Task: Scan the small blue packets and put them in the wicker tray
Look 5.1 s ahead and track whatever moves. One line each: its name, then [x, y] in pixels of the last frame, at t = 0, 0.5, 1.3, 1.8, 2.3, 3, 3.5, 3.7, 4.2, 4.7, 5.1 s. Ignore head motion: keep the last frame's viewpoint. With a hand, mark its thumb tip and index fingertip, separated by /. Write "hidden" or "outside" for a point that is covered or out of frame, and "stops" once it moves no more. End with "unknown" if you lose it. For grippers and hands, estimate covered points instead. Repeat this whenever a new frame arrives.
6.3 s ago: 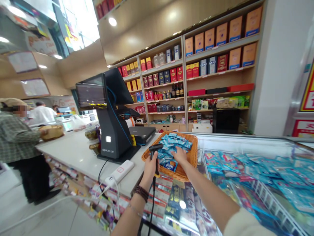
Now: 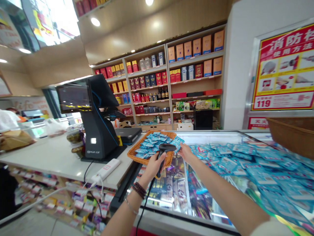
black handheld barcode scanner: [164, 151] [168, 149] [172, 145] [140, 146] [139, 147] [143, 147] [178, 147] [183, 147] [187, 146] [208, 146] [185, 139]
small blue packet: [177, 144] [190, 143] hidden hidden hidden hidden hidden hidden hidden hidden hidden
small blue packet: hidden hidden hidden hidden hidden [163, 146] [187, 148] [199, 149] [205, 150] hidden hidden
left hand: [169, 151]/[163, 160] [173, 149]/[167, 159] [177, 143]/[174, 153] [143, 141]/[143, 151] [140, 142]/[142, 153] [147, 141]/[145, 153] [183, 146]/[179, 157] [189, 148]/[184, 159] [194, 145]/[188, 156] [216, 144]/[209, 154] [191, 135]/[187, 146]
right hand: [176, 140]/[178, 141] [188, 138]/[191, 141] [239, 143]/[244, 140] [157, 150]/[155, 144] unknown

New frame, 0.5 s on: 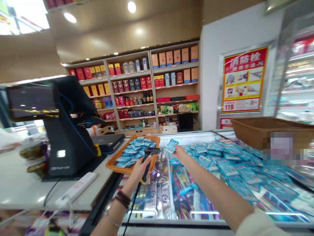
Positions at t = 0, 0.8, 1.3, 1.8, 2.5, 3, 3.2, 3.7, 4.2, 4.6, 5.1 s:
black handheld barcode scanner: [150, 155] [155, 149] [121, 153] [120, 155] [125, 154] [160, 151] [164, 151] [168, 149] [187, 148] [167, 142] [119, 150]
small blue packet: hidden hidden hidden hidden [147, 152] [170, 151] [181, 151] [186, 151] hidden hidden hidden
left hand: [155, 154]/[149, 165] [159, 147]/[157, 158] [125, 148]/[125, 159] [121, 149]/[124, 161] [129, 148]/[128, 161] [164, 149]/[161, 161] [170, 151]/[166, 163] [174, 148]/[169, 159] [193, 145]/[188, 154] [171, 138]/[169, 149] [122, 145]/[121, 157]
right hand: [171, 141]/[173, 144] [213, 142]/[216, 140] [141, 156]/[139, 149] unknown

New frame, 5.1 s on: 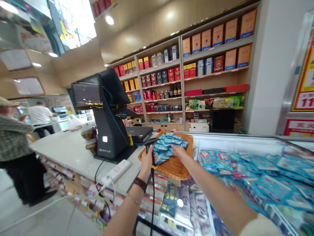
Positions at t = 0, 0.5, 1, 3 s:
black handheld barcode scanner: [150, 145] [150, 148] [175, 152] [238, 149]
small blue packet: [170, 151] [163, 152] [185, 142] hidden
left hand: [153, 140]/[152, 152] [153, 142]/[152, 153] [182, 152]/[176, 163] [255, 152]/[238, 163]
right hand: [168, 145]/[170, 145] [163, 152]/[168, 149] [183, 147]/[189, 145] outside

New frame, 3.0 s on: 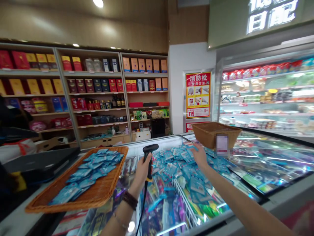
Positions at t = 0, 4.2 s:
black handheld barcode scanner: [149, 152] [102, 164]
left hand: [154, 152]/[151, 162] [109, 159]/[106, 172]
right hand: [190, 148]/[190, 145] [140, 153]/[136, 149]

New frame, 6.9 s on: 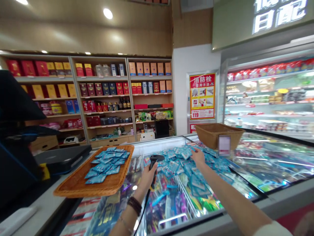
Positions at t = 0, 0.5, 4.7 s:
black handheld barcode scanner: [155, 161] [147, 155] hidden
left hand: [159, 159]/[155, 170] [151, 153]/[148, 163] unknown
right hand: [191, 148]/[191, 148] [190, 147]/[188, 143] [173, 152]/[172, 146]

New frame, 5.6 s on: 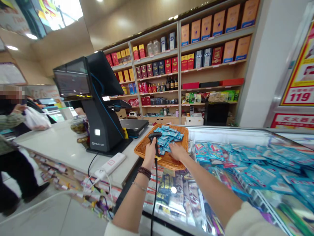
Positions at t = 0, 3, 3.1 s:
black handheld barcode scanner: [154, 138] hidden [226, 146]
small blue packet: [166, 147] hidden outside

